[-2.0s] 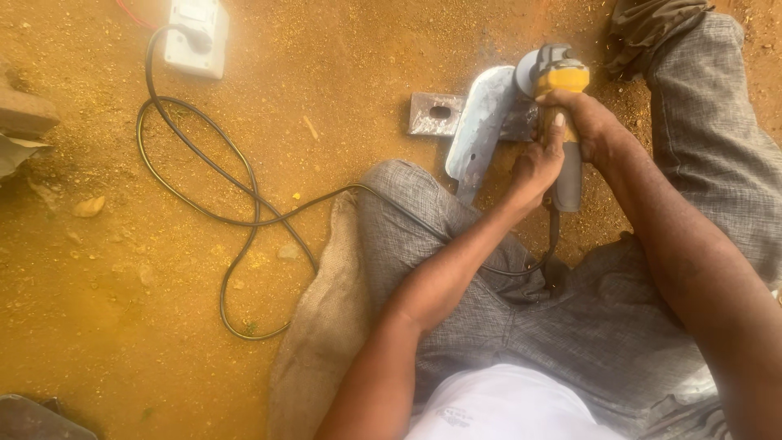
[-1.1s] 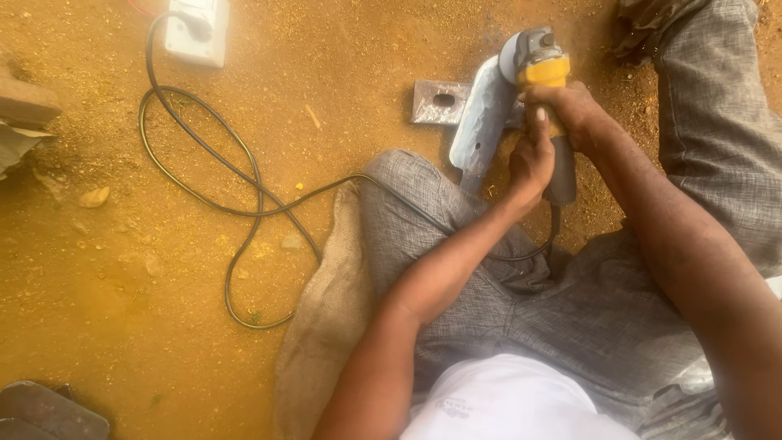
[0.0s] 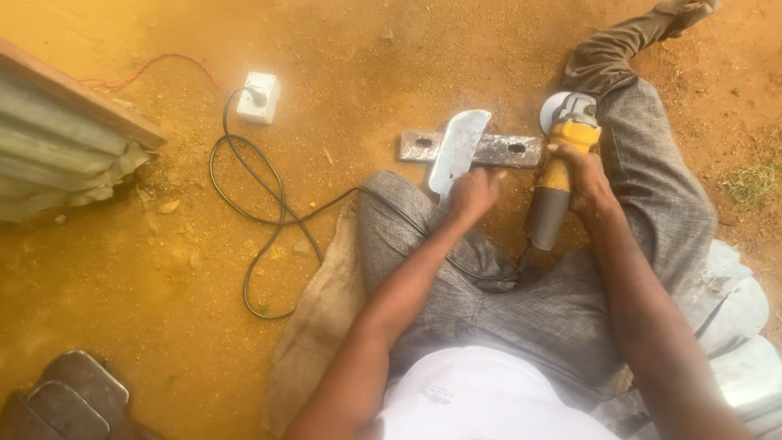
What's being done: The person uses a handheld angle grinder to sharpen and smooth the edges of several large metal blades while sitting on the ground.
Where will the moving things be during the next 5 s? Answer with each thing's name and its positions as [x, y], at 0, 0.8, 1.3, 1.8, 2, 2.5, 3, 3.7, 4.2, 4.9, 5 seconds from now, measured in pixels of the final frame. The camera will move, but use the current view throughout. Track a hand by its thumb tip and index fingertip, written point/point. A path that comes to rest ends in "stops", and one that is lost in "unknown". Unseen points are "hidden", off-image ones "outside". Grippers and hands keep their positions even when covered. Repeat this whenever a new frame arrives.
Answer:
yellow and grey angle grinder: [562, 165] [618, 173] [610, 166] [568, 160] [528, 158] [521, 147] [523, 155] [539, 141] [540, 143] [536, 147] [543, 145]
shiny curved metal blade: [458, 152] [481, 143] [490, 130] [485, 123] [472, 130] [470, 128] [472, 130] [481, 129] stops
left hand: [500, 175]/[482, 196] [450, 187]/[444, 185] [444, 167]/[443, 165] [440, 156]/[430, 151] [431, 151]/[429, 153] [435, 151]/[430, 152] [440, 157]/[432, 157] [447, 160]/[432, 157] stops
right hand: [551, 150]/[550, 144] [621, 153]/[606, 136] [615, 146]/[606, 131] [563, 140]/[555, 136] [517, 144]/[514, 139] [507, 136]/[507, 131] [512, 141]/[510, 135] [529, 124]/[524, 124] [536, 122]/[527, 123] stops

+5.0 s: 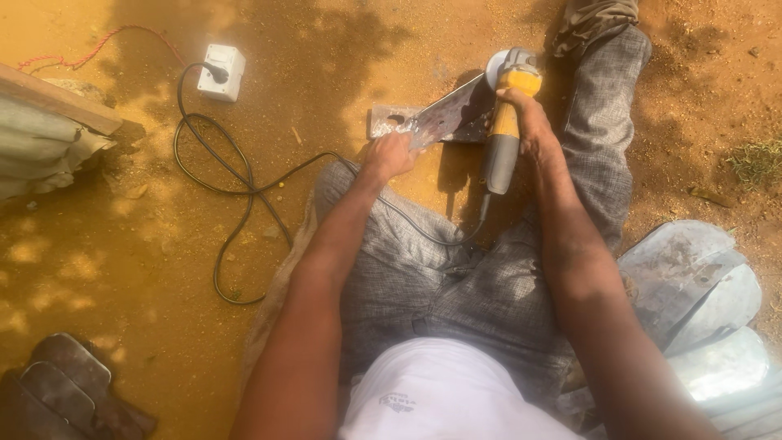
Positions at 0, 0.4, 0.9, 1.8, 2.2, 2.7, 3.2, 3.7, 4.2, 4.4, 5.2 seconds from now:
yellow and grey angle grinder: [508, 117] [505, 114] [495, 117] [506, 119] [523, 116] [551, 127] [527, 142] [506, 144] [511, 134] [510, 135] [504, 137]
left hand: [417, 150]/[405, 148] [417, 151]/[404, 151] [417, 146]/[405, 151] [421, 150]/[406, 146] [417, 152]/[405, 149] [394, 133]/[394, 129] [383, 132]/[382, 131] [384, 134]/[386, 131] [386, 130]/[392, 127] [389, 132]/[393, 129] [388, 138]/[392, 135]
right hand: [499, 94]/[496, 97] [497, 92]/[495, 93] [485, 98]/[486, 97] [499, 92]/[495, 96] [525, 87]/[507, 95] [544, 111]/[542, 103] [513, 124]/[513, 122] [492, 130]/[493, 127] [494, 124]/[499, 122] [494, 125]/[498, 122] [488, 126]/[492, 124]

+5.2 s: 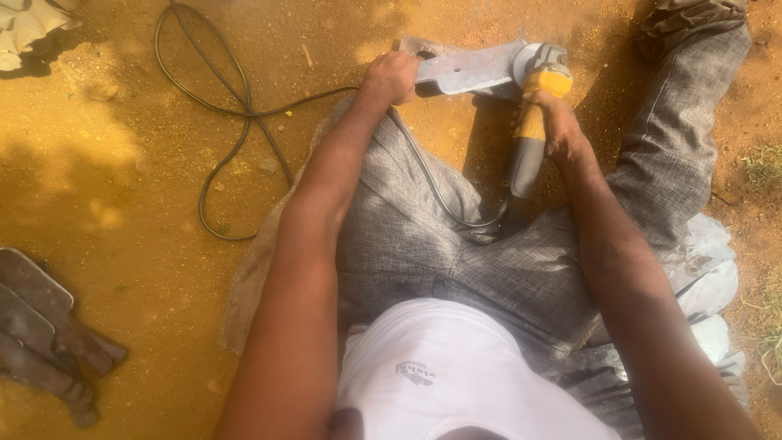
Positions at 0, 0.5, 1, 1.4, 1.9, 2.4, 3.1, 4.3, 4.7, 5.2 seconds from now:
yellow and grey angle grinder: [535, 116] [524, 120] [508, 124] [492, 131] [486, 133] [535, 118] [515, 123] [614, 151] [559, 123] [524, 94]
shiny curved metal blade: [472, 68] [471, 67] [467, 68] [465, 64] [466, 65] [470, 69] [465, 59] [452, 77] [462, 61] [462, 61]
left hand: [401, 81]/[405, 78] [401, 82]/[405, 78] [401, 81]/[405, 77] [397, 80]/[409, 77] [404, 78]/[410, 76] [406, 82]/[414, 66] [396, 70]/[401, 65] [425, 144]/[418, 134] [504, 103]/[474, 113] [521, 85]/[512, 94]
right hand: [525, 101]/[524, 97] [512, 105]/[510, 100] [496, 112]/[493, 105] [480, 118]/[476, 114] [472, 125]/[472, 108] [524, 98]/[521, 98] [505, 108]/[502, 104] [620, 126]/[609, 113] [564, 90]/[547, 89] [514, 64]/[505, 74]

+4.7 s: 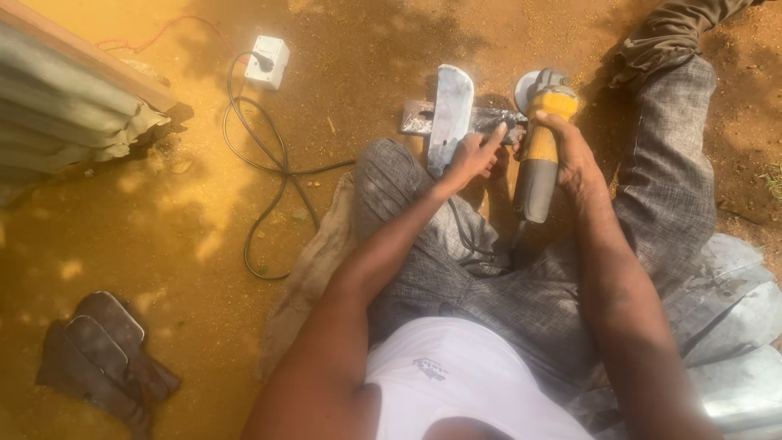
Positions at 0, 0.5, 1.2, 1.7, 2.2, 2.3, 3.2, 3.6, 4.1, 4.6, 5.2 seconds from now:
yellow and grey angle grinder: [544, 142] [513, 124] [503, 96] [498, 86] [504, 84] [509, 86] [508, 82] [513, 92] [510, 134] [596, 106] [612, 110]
shiny curved metal blade: [450, 119] [450, 119] [450, 119] [450, 119] [450, 119] [450, 119] [450, 119] [450, 119] [450, 119] [458, 98] [477, 95]
left hand: [500, 134]/[475, 145] [507, 115]/[504, 125] [492, 87]/[492, 105] [486, 78]/[497, 95] [490, 76]/[511, 94] [496, 77]/[514, 99] [499, 77]/[491, 106] [503, 76]/[500, 98] [505, 118]/[500, 129] [448, 146]/[441, 146] [449, 151]/[450, 158]
right hand: [540, 113]/[529, 116] [499, 100]/[496, 110] [484, 75]/[487, 84] [478, 66]/[479, 76] [483, 65]/[492, 77] [484, 61]/[489, 76] [477, 54]/[480, 64] [500, 66]/[497, 83] [500, 104]/[494, 108] [599, 80]/[591, 74] [621, 84]/[613, 77]

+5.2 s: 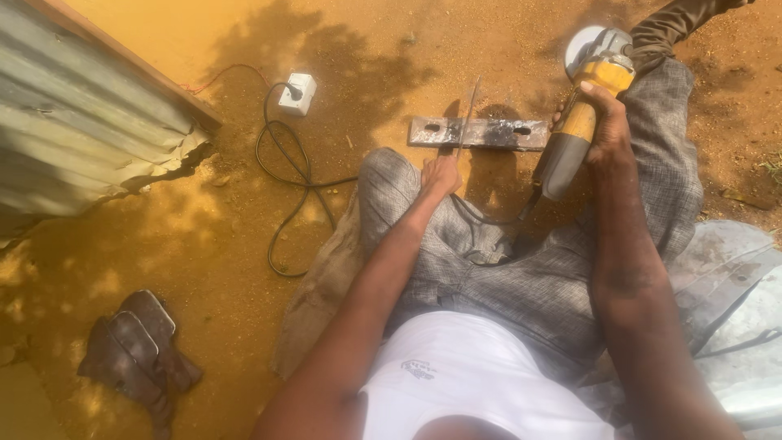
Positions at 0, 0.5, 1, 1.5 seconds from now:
yellow and grey angle grinder: [583, 115] [569, 115] [520, 116] [505, 116]
shiny curved metal blade: [467, 120] [461, 125] [443, 117] [443, 117]
left hand: [448, 173]/[449, 179] [448, 163]/[451, 166] [507, 112]/[520, 125] [496, 106]/[504, 108]
right hand: [582, 89]/[581, 88] [562, 94]/[562, 93] [503, 97]/[505, 100] [492, 102]/[497, 105]

